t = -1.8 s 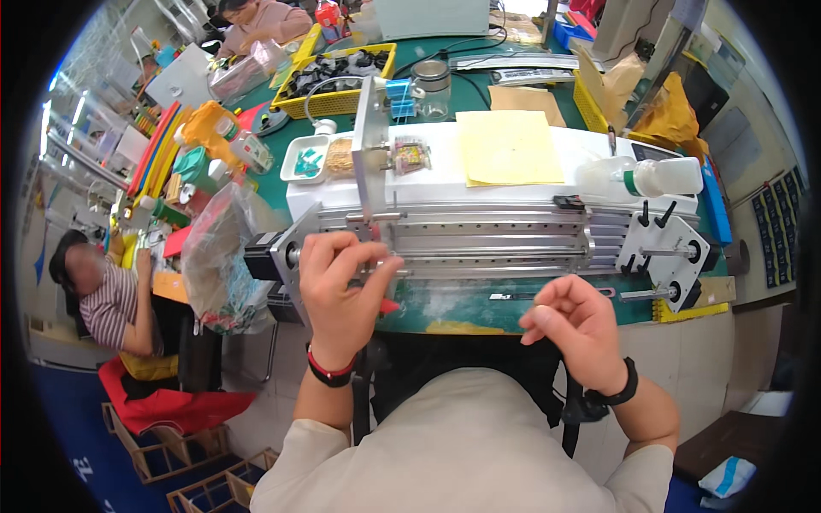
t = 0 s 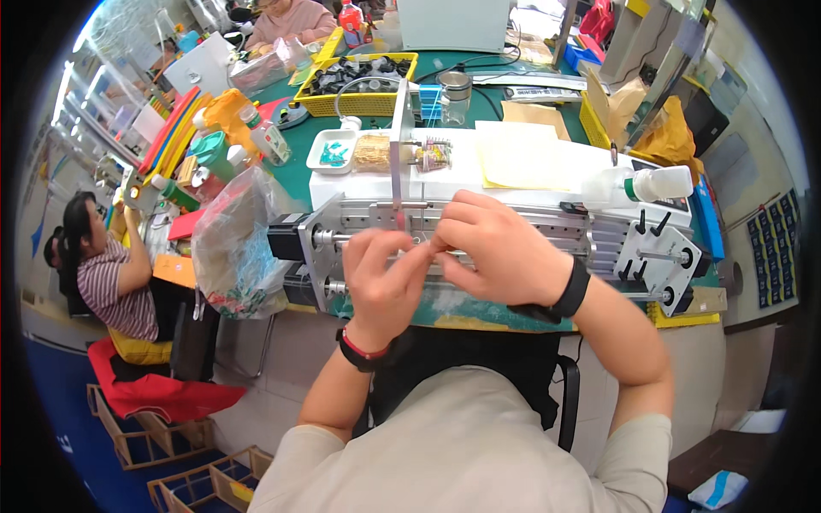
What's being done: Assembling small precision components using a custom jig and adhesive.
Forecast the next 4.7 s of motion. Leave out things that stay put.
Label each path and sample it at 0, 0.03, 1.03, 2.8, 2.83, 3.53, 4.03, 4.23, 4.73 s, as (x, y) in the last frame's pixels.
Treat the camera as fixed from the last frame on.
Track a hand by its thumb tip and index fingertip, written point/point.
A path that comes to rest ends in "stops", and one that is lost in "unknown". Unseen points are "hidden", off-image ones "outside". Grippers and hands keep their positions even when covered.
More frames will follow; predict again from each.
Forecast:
small white glue bottle: (665, 183) (665, 183) (665, 183) (531, 234) (522, 230) (463, 201) (463, 198) (473, 201) (484, 281)
left hand: (421, 255)/(423, 246) (417, 258)/(419, 252) (441, 350)/(434, 347) (389, 268)/(372, 244) (391, 264)/(374, 238) (424, 283)/(418, 281) (423, 283)/(418, 278) (420, 284)/(417, 280) (410, 303)/(409, 291)
right hand: (445, 254)/(449, 242) (444, 258)/(448, 245) (543, 331)/(554, 338) (526, 242)/(536, 208) (509, 234)/(520, 203) (433, 205)/(450, 178) (431, 207)/(452, 179) (444, 206)/(463, 183) (461, 285)/(472, 259)

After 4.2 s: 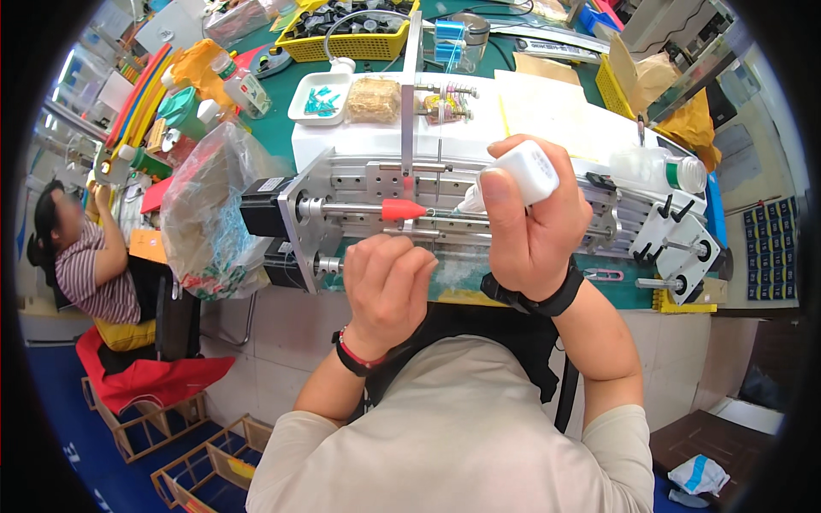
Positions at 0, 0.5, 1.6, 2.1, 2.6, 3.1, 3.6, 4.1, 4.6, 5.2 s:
small white glue bottle: (520, 176) (515, 268) (752, 271) (706, 173) stops
slim black craft knife: (537, 268) (537, 268) (537, 268) (537, 268) (497, 268) (506, 317) (462, 317) (568, 326) (551, 295) (515, 260)
left hand: (426, 260)/(424, 257) (414, 282)/(414, 269) (431, 304)/(434, 301) (427, 286)/(443, 280) (402, 276)/(427, 264) (410, 274)/(427, 262) (414, 269)/(430, 262) (228, 274)/(221, 230) (422, 259)/(438, 255) (414, 209)/(433, 198)
right hand: (475, 176)/(500, 148) (485, 272)/(498, 240) (763, 272)/(759, 236) (562, 315)/(565, 309) (519, 292)/(515, 283) (479, 308)/(481, 280) (446, 302)/(443, 283) (555, 330)/(552, 298) (534, 296)/(529, 260) (489, 256)/(483, 223)

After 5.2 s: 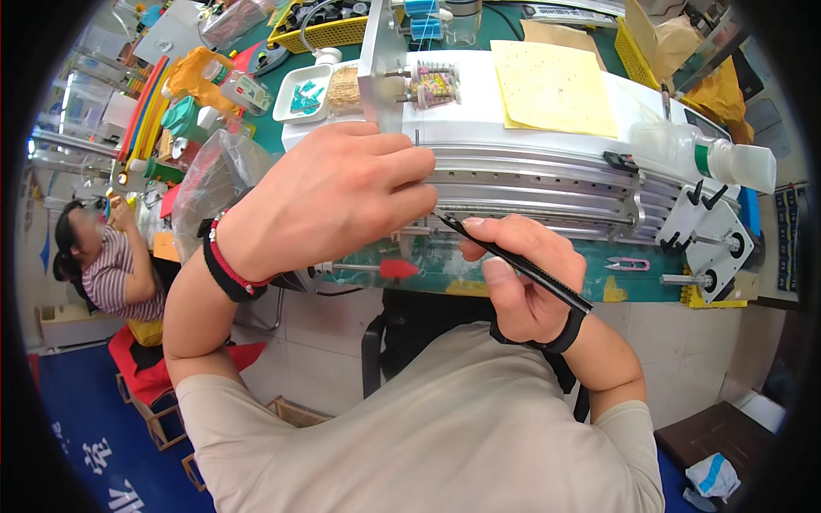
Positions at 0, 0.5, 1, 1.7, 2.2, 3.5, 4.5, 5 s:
slim black craft knife: (516, 262) (499, 273) (582, 295) hidden hidden hidden hidden hidden
left hand: (399, 209)/(418, 195) (400, 202)/(413, 194) (270, 220)/(265, 157) (503, 313)/(512, 298) (495, 302)/(505, 286) (454, 383)/(475, 354) (666, 357)/(680, 348) (646, 315)/(678, 281)
right hand: (483, 258)/(472, 224) (461, 260)/(454, 227) (586, 288)/(566, 281) (687, 270)/(678, 285) (693, 267)/(688, 273) (541, 353)/(538, 356) (682, 368)/(683, 370) (715, 304)/(715, 307)

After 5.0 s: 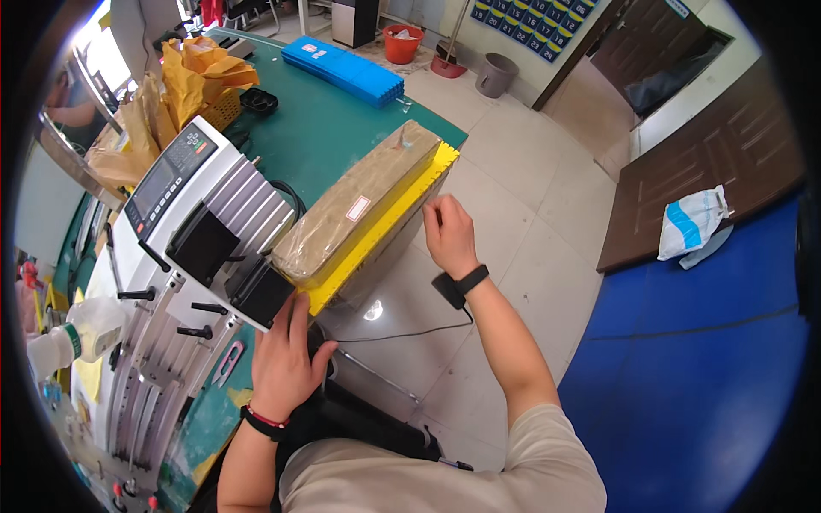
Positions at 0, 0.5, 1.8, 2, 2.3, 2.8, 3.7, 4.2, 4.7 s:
left hand: (328, 346)/(301, 294) (330, 348)/(300, 292) (304, 456)/(295, 451) (253, 469)/(245, 469) (233, 452)/(233, 449) (237, 429)/(239, 412) (251, 400)/(261, 397) (243, 379)/(269, 366) (255, 387)/(269, 384)
right hand: (426, 207)/(432, 207) (417, 230)/(422, 221) (315, 450)/(315, 445) (265, 475)/(264, 469) (242, 455)/(242, 452) (248, 325)/(255, 330) (254, 305)/(264, 309) (259, 370)/(267, 377) (262, 320)/(268, 323)

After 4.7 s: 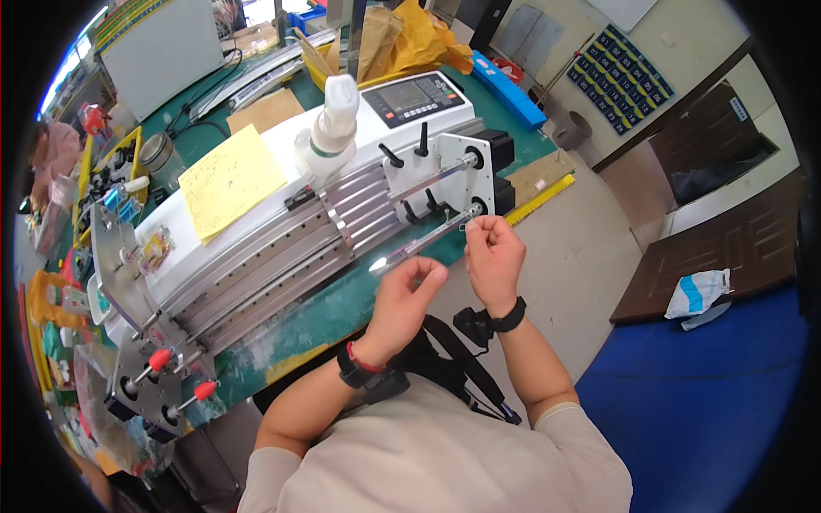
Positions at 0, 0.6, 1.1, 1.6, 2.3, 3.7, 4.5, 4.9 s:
left hand: (442, 271)/(445, 276) (436, 220)/(436, 216) (433, 228)/(427, 227) (361, 325)/(381, 336) (228, 410)/(234, 411) (232, 362)/(227, 363) (339, 398)/(334, 397) (355, 355)/(353, 353)
right hand: (468, 223)/(467, 229) (452, 209)/(450, 218) (460, 233)/(459, 242) (463, 274)/(455, 281) (373, 307)/(376, 313) (240, 330)/(254, 328) (439, 182)/(440, 201) (444, 159)/(452, 168)

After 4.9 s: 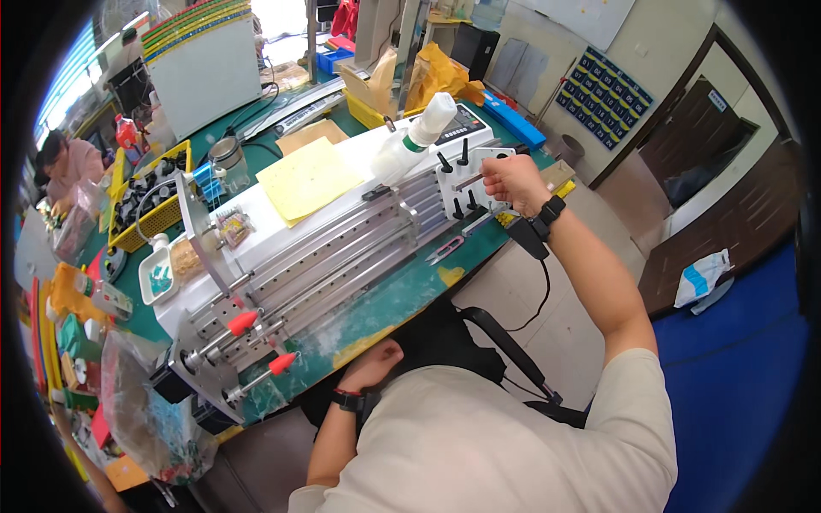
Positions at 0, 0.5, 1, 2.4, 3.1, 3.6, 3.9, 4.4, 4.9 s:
left hand: (403, 354)/(400, 354) (402, 354)/(398, 354) (402, 355)/(399, 355) (543, 279)/(544, 269) (506, 268)/(503, 230) unknown
right hand: (479, 168)/(486, 175) (483, 165)/(485, 171) (464, 196)/(462, 199) (551, 280)/(555, 280) (554, 221)/(555, 220) (545, 216)/(549, 214) (527, 290)/(531, 288) (518, 322)/(519, 319) (478, 286)/(477, 281)

